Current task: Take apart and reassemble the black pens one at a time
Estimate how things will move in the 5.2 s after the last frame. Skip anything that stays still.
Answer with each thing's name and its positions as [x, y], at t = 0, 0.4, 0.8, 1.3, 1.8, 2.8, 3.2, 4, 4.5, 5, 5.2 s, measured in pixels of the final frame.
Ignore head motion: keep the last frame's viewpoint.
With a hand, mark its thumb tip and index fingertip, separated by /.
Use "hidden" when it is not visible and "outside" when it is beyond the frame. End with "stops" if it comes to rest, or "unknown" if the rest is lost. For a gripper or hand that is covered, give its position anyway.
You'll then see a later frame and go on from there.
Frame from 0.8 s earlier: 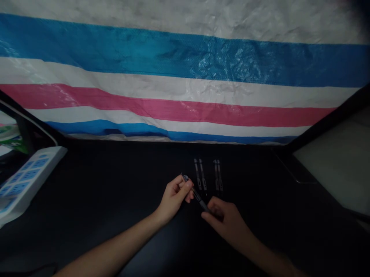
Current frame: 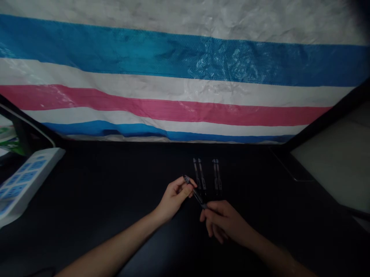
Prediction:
black pen: [195, 193] [194, 195] [194, 197] [192, 194] [191, 193] [193, 176] stops
black pen: [216, 176] [216, 176] [216, 176] [216, 176] [216, 176] [216, 176] [216, 176] [213, 175] [218, 177] [215, 176] [221, 188]
left hand: [196, 186]/[196, 187] [197, 188]/[191, 165] [196, 186]/[190, 169] [193, 182]/[187, 168] [192, 181]/[185, 168] [196, 170]/[191, 158] [190, 188]/[191, 176] [189, 192]/[192, 185] [186, 189]/[188, 185] [185, 190]/[189, 188] [187, 191]/[190, 189]
right hand: [202, 211]/[201, 222] [206, 200]/[201, 200] [205, 205]/[201, 205] [204, 207]/[201, 209] [205, 209]/[201, 212] [223, 192]/[219, 195] [228, 201]/[217, 191] [220, 198]/[213, 196] [223, 200]/[214, 197] [218, 200]/[212, 200] [229, 206]/[221, 206]

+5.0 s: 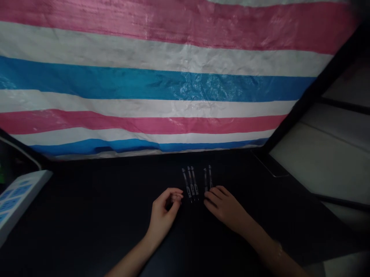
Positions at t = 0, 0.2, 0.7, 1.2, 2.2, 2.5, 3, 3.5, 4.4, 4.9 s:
black pen: [206, 181] [211, 190] [210, 208] [196, 206] [194, 208] [189, 212] stops
left hand: [180, 196]/[183, 194] [181, 197]/[184, 194] [190, 205]/[191, 196] [183, 198]/[183, 202] [184, 199]/[189, 205] [183, 202]/[188, 225] [179, 199]/[182, 228] [178, 199]/[183, 226] stops
right hand: [210, 202]/[205, 204] [219, 205]/[212, 205] [232, 201]/[233, 209] [212, 206]/[206, 210] [215, 211]/[207, 213] [208, 215]/[202, 216] [209, 220]/[202, 214] [211, 217]/[208, 215] [210, 216]/[208, 213] [210, 213]/[208, 218]

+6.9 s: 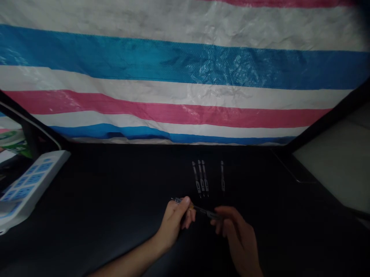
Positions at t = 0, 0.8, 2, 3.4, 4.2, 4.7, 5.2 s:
black pen: [198, 209] [199, 202] [191, 195] [192, 181] [191, 177] stops
black pen: [223, 177] [223, 177] [223, 177] [223, 177] [222, 174] [212, 189] [190, 211]
left hand: [189, 195]/[194, 223] [201, 198]/[202, 193] [194, 187]/[186, 167] [194, 173]/[189, 156] [190, 187]/[190, 178] [187, 190]/[192, 205] [175, 197]/[187, 218]
right hand: [221, 216]/[214, 213] [205, 219]/[203, 227] [206, 213]/[213, 223] [213, 201]/[219, 213] [226, 189]/[217, 191] [236, 190]/[241, 195] [207, 214]/[205, 229]

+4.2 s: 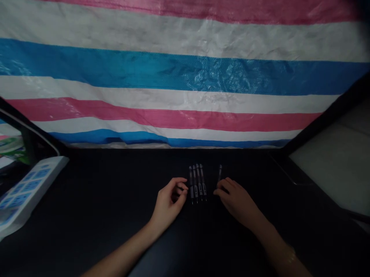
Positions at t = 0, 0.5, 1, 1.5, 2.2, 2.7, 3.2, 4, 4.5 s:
black pen: [219, 178] [209, 192] [187, 215] [190, 215] [189, 213] [188, 210] [186, 205] [190, 214] [189, 212]
left hand: [187, 190]/[188, 182] [184, 194]/[189, 209] [173, 201]/[184, 222] [172, 206]/[187, 226] [171, 204]/[187, 223] [170, 201]/[186, 220] [168, 196]/[185, 217] [172, 203]/[186, 224] [172, 201]/[187, 220]
right hand: [223, 192]/[215, 194] [232, 193]/[238, 198] [204, 218]/[202, 234] [216, 214]/[215, 232] [217, 219]/[217, 229] [221, 213]/[222, 215] [239, 212]/[243, 211] [214, 217]/[215, 232] [212, 220]/[210, 215]

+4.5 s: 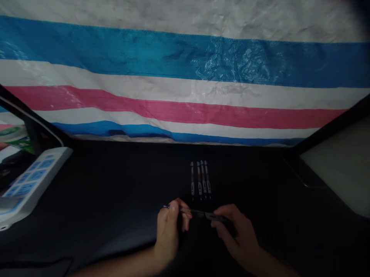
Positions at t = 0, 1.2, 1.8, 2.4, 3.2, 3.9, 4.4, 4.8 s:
black pen: [193, 212] [194, 205] [181, 184] [186, 193] [186, 192] [184, 188] [189, 182] [193, 182]
left hand: [176, 200]/[190, 220] [185, 196]/[191, 207] [181, 176]/[171, 158] [187, 180]/[182, 168] [188, 179]/[182, 166] [186, 176]/[180, 163] [185, 187]/[187, 164] [193, 203]/[201, 178]
right hand: [216, 221]/[215, 215] [211, 216]/[209, 224] [210, 215]/[202, 209] [209, 214]/[202, 211] [209, 214]/[202, 212] [210, 213]/[204, 212] [215, 205]/[207, 204] [218, 197]/[212, 183]

